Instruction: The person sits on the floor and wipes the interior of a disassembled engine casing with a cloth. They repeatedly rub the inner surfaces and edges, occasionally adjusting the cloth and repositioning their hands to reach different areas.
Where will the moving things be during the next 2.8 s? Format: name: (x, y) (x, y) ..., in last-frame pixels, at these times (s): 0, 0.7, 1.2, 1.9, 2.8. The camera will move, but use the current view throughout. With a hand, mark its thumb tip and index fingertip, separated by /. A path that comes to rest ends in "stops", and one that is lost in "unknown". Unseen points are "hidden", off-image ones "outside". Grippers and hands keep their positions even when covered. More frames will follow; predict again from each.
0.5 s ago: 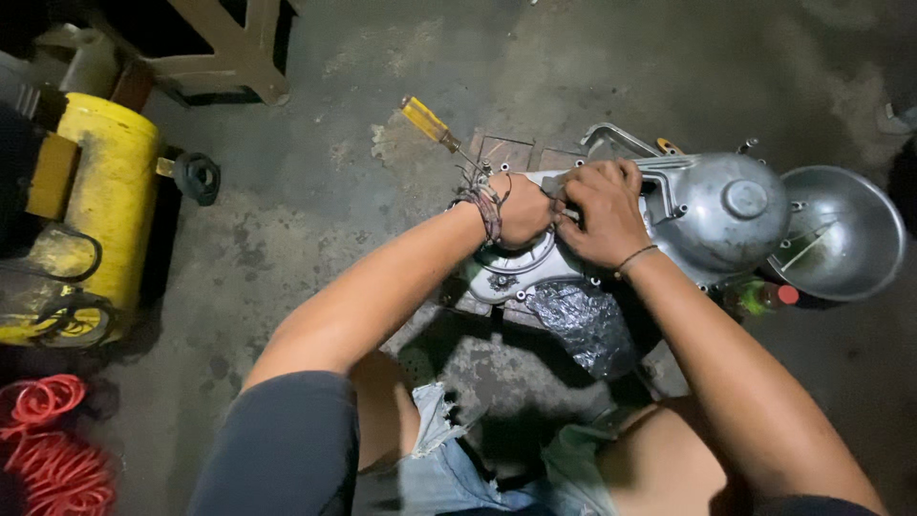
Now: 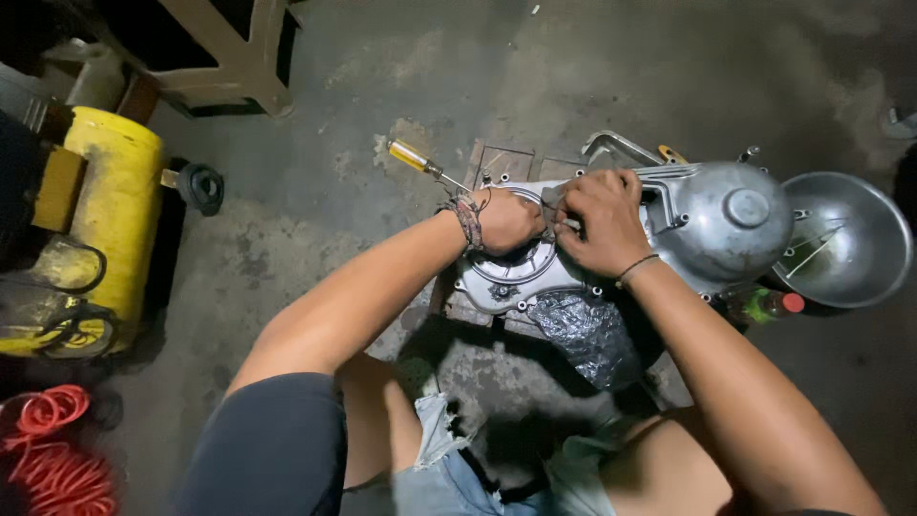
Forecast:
yellow-handled screwdriver: (434, 172) (428, 267) (428, 268) (439, 286) (355, 295)
dirty grey cloth: (559, 201) (552, 195) (550, 197) (551, 196) (584, 157)
left hand: (534, 225)/(523, 230) (522, 217)/(514, 226) (522, 215)/(516, 230) (528, 209)/(523, 219) (469, 239)/(476, 221)
right hand: (557, 231)/(567, 220) (559, 221)/(567, 213) (560, 222)/(568, 211) (559, 220)/(567, 210) (616, 139)/(611, 136)

